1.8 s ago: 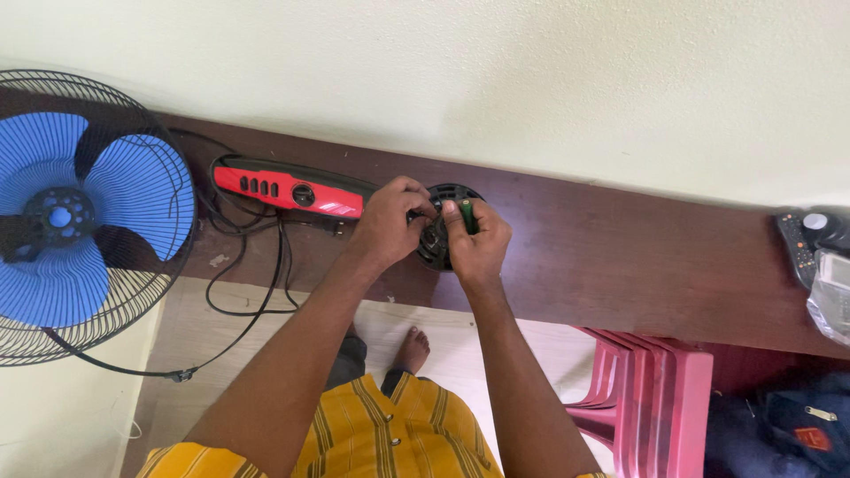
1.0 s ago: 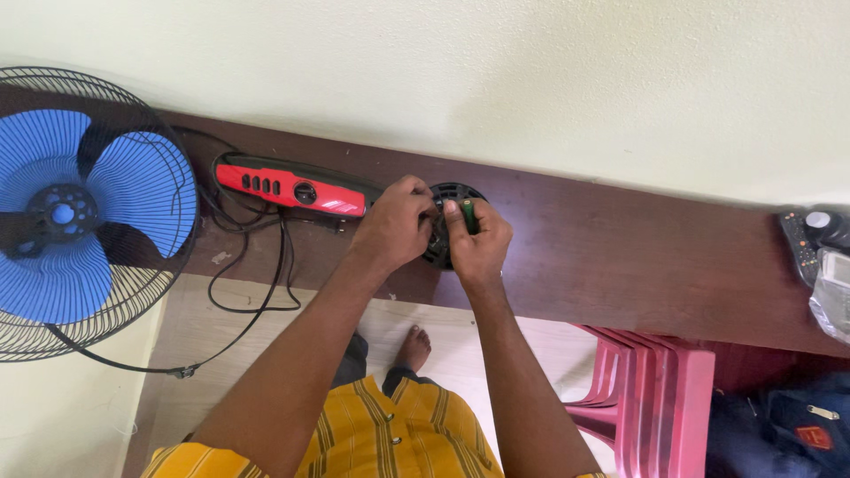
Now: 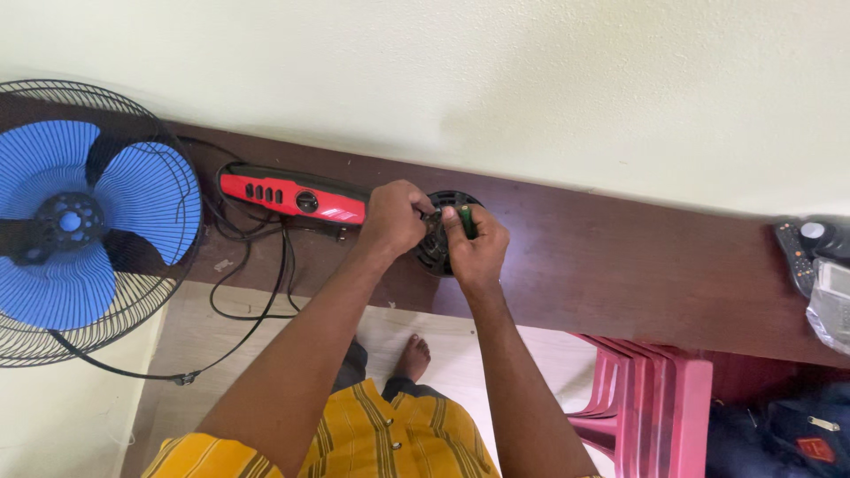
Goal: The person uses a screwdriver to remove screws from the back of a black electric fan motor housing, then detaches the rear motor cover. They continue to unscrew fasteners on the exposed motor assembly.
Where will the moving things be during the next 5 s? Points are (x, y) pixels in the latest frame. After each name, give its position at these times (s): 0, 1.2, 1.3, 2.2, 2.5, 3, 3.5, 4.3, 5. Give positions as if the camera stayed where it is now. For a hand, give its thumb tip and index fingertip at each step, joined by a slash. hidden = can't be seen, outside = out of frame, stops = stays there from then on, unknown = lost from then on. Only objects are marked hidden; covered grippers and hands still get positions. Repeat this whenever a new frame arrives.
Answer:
green-handled screwdriver: (466, 220) (470, 218) (471, 215) (447, 186) (448, 184) (444, 189) (436, 203) (423, 186) (432, 179)
left hand: (427, 217)/(429, 208) (432, 220)/(415, 198) (436, 226)/(417, 191) (463, 259)/(425, 175) (462, 259)/(423, 173) (463, 260)/(424, 174) (465, 259)/(423, 178) (463, 262)/(422, 186) (464, 260)/(424, 177)
right hand: (448, 207)/(458, 225) (453, 205)/(453, 216) (455, 204)/(455, 214) (436, 192)/(441, 174) (439, 190)/(442, 177) (439, 194)/(433, 175) (418, 194)/(430, 189) (413, 189)/(432, 194) (424, 183)/(438, 187)

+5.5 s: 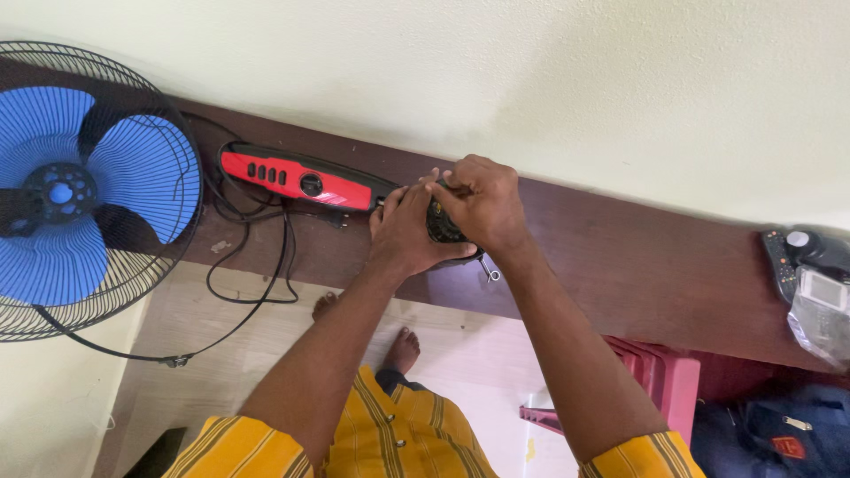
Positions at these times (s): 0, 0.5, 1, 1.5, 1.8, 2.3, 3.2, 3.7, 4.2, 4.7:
green-handled screwdriver: (444, 181) (443, 181) (446, 191) (442, 192) (449, 186) (460, 183) (466, 188) (460, 190) (482, 181) (470, 183)
right hand: (433, 185)/(455, 192) (441, 186)/(450, 185) (430, 192)/(438, 185) (447, 186)/(436, 181) (453, 186)/(444, 174) (466, 181)/(458, 166) (448, 186)/(480, 202) (441, 189)/(457, 176) (464, 179)/(487, 193) (455, 179)/(475, 192)

